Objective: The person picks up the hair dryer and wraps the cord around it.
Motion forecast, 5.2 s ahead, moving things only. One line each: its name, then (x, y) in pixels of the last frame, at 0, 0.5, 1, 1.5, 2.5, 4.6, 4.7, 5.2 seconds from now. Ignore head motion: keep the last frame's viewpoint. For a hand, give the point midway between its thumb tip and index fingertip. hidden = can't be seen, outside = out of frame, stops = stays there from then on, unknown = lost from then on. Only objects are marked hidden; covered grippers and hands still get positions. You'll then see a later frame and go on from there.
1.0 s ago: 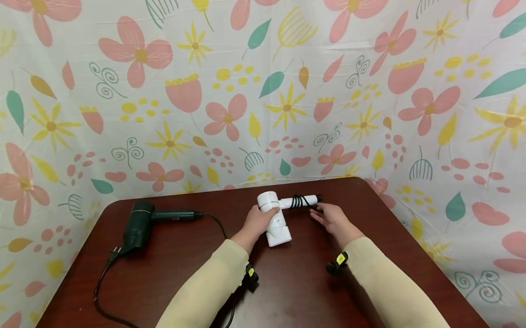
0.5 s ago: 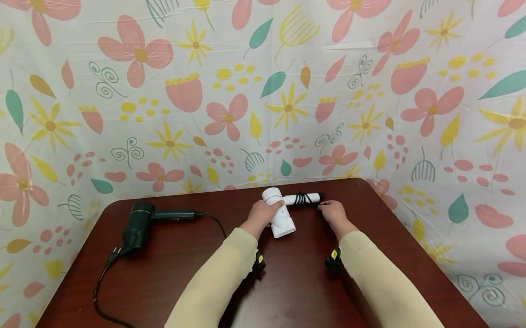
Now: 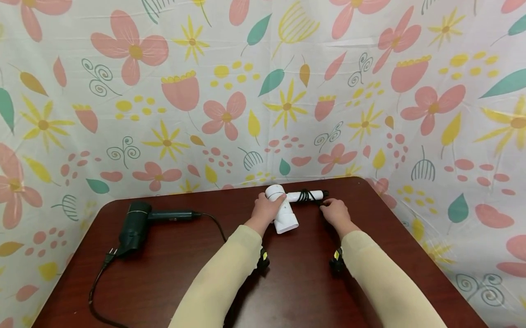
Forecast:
dark green hair dryer: (137, 221) (137, 221) (137, 221) (137, 221) (137, 221) (150, 214) (152, 216) (166, 232)
left hand: (282, 194) (273, 194) (254, 209) (222, 233) (183, 229) (158, 211) (159, 211) (173, 224)
right hand: (331, 204) (335, 201) (334, 204) (311, 222) (290, 238) (251, 239) (256, 237) (275, 226)

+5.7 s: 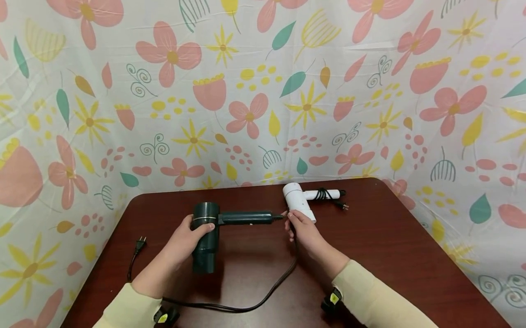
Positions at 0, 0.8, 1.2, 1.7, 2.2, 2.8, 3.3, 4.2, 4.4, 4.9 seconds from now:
dark green hair dryer: (207, 229) (222, 233) (218, 229) (214, 237) (216, 238) (217, 233) (206, 231) (207, 238) stops
left hand: (216, 220) (228, 223) (223, 219) (222, 225) (222, 228) (223, 225) (211, 221) (214, 226) stops
right hand: (294, 215) (275, 233) (272, 232) (273, 225) (274, 220) (276, 227) (268, 235) (271, 223) (271, 219) (270, 216)

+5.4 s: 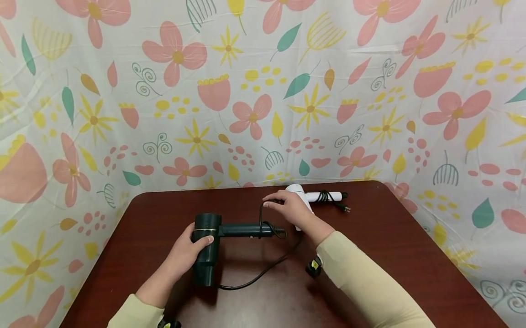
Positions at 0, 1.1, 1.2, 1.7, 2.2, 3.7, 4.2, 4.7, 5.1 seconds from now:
dark green hair dryer: (208, 239) (206, 228) (205, 228) (204, 230) (206, 243) (212, 230) (211, 222) stops
left hand: (216, 228) (211, 218) (210, 217) (208, 220) (214, 230) (216, 221) (216, 214) stops
right hand: (271, 203) (260, 228) (260, 228) (261, 227) (265, 222) (265, 220) (263, 216) (263, 214) (260, 208)

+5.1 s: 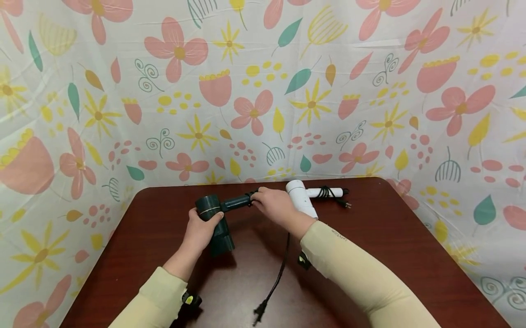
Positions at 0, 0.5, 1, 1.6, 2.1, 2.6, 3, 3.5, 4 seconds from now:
dark green hair dryer: (214, 217) (215, 220) (215, 224) (215, 230) (216, 232) (219, 223) (217, 215) (221, 215) (223, 223)
left hand: (218, 209) (220, 212) (222, 215) (224, 221) (225, 222) (227, 215) (223, 206) (227, 207) (231, 214)

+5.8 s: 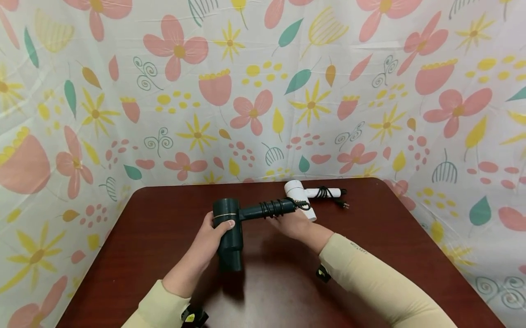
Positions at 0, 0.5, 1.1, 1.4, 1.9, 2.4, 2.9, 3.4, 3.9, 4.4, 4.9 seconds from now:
dark green hair dryer: (228, 225) (216, 215) (221, 226) (224, 234) (224, 240) (221, 230) (218, 226) (215, 219) (210, 211) (208, 202) (207, 201)
left hand: (236, 214) (223, 207) (227, 215) (233, 222) (234, 227) (228, 219) (224, 216) (220, 209) (216, 204) (214, 196) (211, 193)

